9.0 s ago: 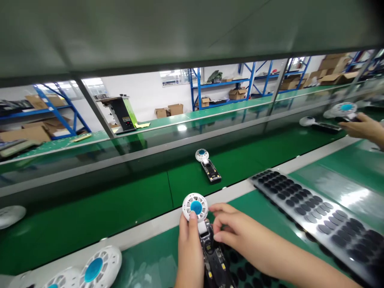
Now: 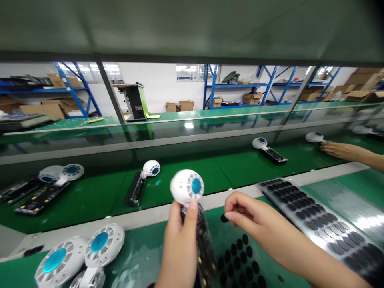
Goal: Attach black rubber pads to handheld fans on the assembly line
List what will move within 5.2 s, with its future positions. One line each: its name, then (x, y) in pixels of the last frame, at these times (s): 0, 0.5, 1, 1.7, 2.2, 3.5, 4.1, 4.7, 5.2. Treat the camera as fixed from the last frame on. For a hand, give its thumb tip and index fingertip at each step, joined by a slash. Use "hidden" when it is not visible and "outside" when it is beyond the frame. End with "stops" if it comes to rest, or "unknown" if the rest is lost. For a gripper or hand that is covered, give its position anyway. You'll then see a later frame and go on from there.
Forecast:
white and black handheld fan: (197, 222) (204, 231) (204, 230) (202, 226) (202, 225) (196, 220) (200, 178) (210, 161) (210, 161)
white and black handheld fan: (143, 181) (143, 181) (143, 181) (143, 181) (143, 181) (143, 181) (213, 165) (211, 181) (201, 220)
round black rubber pad: (224, 218) (207, 232) (205, 231) (203, 232) (203, 232) hidden hidden hidden hidden
left hand: (190, 195)/(187, 194) (193, 202)/(205, 202) (193, 204)/(203, 207) (193, 205)/(201, 209) (193, 204)/(203, 210) (185, 207)/(188, 203) (191, 169)/(194, 171) (206, 165)/(210, 170) (192, 197)/(207, 210)
right hand: (226, 214)/(227, 217) (213, 228)/(217, 240) (213, 231)/(210, 242) (212, 233)/(206, 241) (213, 233)/(207, 241) (203, 232)/(196, 202) (212, 182)/(211, 170) (222, 226)/(205, 209) (241, 238)/(229, 240)

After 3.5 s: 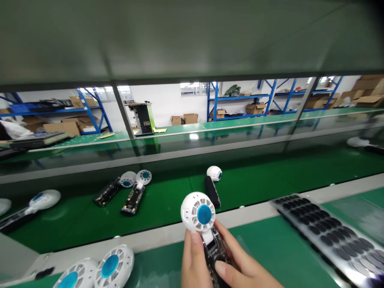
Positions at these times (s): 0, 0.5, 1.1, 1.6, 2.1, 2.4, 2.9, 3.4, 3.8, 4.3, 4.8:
white and black handheld fan: (209, 244) (211, 195) (221, 181) stops
white and black handheld fan: (212, 185) (222, 181) (223, 199) (216, 245) (224, 249) (223, 247) (224, 245) (224, 244) (225, 245) (230, 233) (238, 170)
round black rubber pad: hidden hidden hidden hidden (254, 265) (225, 248) (224, 249) (224, 249) hidden hidden hidden
left hand: (195, 227)/(198, 222) (199, 184)/(203, 187) (216, 181)/(220, 186) (202, 216)/(219, 231) (207, 222)/(221, 233) (206, 223)/(216, 222) (210, 224)/(219, 223) (210, 224)/(218, 224) (210, 223)/(217, 225) (205, 225)/(202, 211) (209, 225)/(211, 216)
right hand: (216, 258)/(207, 221) (222, 199)/(221, 186) (237, 252)/(217, 230) (260, 268)/(246, 269) (259, 267)/(263, 276) (231, 246)/(230, 257) (233, 247)/(228, 257) (233, 250)/(228, 258) (232, 255)/(221, 240) (229, 233)/(224, 214) (230, 170)/(231, 165)

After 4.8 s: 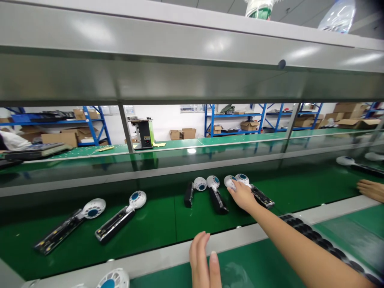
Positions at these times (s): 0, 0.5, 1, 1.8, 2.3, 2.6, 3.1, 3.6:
white and black handheld fan: (234, 189) (299, 185) stops
white and black handheld fan: (216, 194) (217, 237) (206, 258) (214, 254) stops
left hand: (207, 246)/(209, 237) (205, 239)/(212, 232) (198, 240)/(215, 250) (202, 239)/(215, 241) (206, 240)/(214, 237) (205, 241)/(212, 237) (205, 241)/(212, 238) (204, 242)/(212, 240)
right hand: (227, 188)/(228, 183) (228, 266)/(219, 231) outside (220, 254)/(221, 265) (219, 259)/(222, 268) (220, 260)/(222, 269) (221, 261)/(222, 268) (218, 262)/(214, 241)

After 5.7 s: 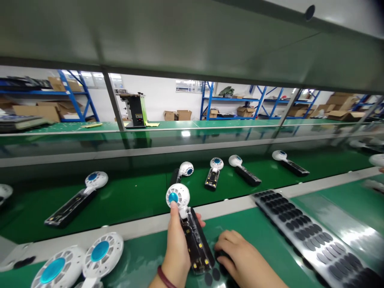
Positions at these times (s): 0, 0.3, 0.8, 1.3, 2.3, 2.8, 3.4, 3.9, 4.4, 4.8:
white and black handheld fan: (189, 226) (191, 225) (199, 224) (199, 223) (201, 206) (267, 158) stops
white and black handheld fan: (214, 173) (214, 173) (214, 173) (214, 173) (214, 173) (214, 173) (221, 193) (184, 219) (189, 223) (190, 225)
round black rubber pad: hidden (220, 268) (201, 225) (200, 225) hidden hidden hidden hidden hidden hidden
left hand: (176, 203)/(196, 216) (180, 202)/(196, 214) (191, 209)/(198, 205) (190, 208)/(197, 205) (184, 209)/(181, 199) unknown
right hand: (225, 253)/(215, 256) (230, 264)/(223, 265) (205, 221)/(205, 228) (206, 222)/(205, 230) (201, 208)/(199, 194) (222, 160)/(227, 155) (233, 209)/(230, 190) (221, 261)/(209, 257) (219, 261)/(209, 259) (227, 256)/(228, 259)

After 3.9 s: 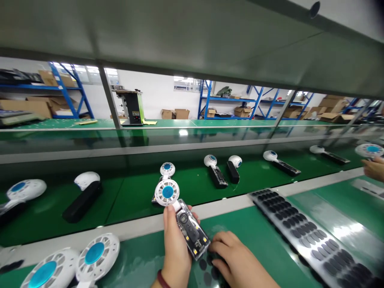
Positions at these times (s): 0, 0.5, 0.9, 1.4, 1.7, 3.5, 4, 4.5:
white and black handheld fan: (183, 218) (188, 223) (190, 225) (204, 228) (205, 228) (227, 169) stops
white and black handheld fan: (234, 168) (234, 168) (234, 168) (234, 168) (234, 168) (275, 161) (211, 203) (192, 221)
round black rubber pad: hidden hidden (220, 252) (204, 227) (204, 229) hidden hidden hidden
left hand: (172, 205)/(183, 207) (178, 208)/(189, 213) (179, 208)/(190, 213) (191, 211)/(194, 200) (191, 211)/(192, 201) unknown
right hand: (220, 261)/(207, 257) (217, 261)/(207, 259) (226, 256)/(227, 259) (208, 225)/(212, 233) (209, 228)/(212, 236) (270, 157)/(268, 158) (232, 252)/(216, 243) (213, 260)/(202, 257)

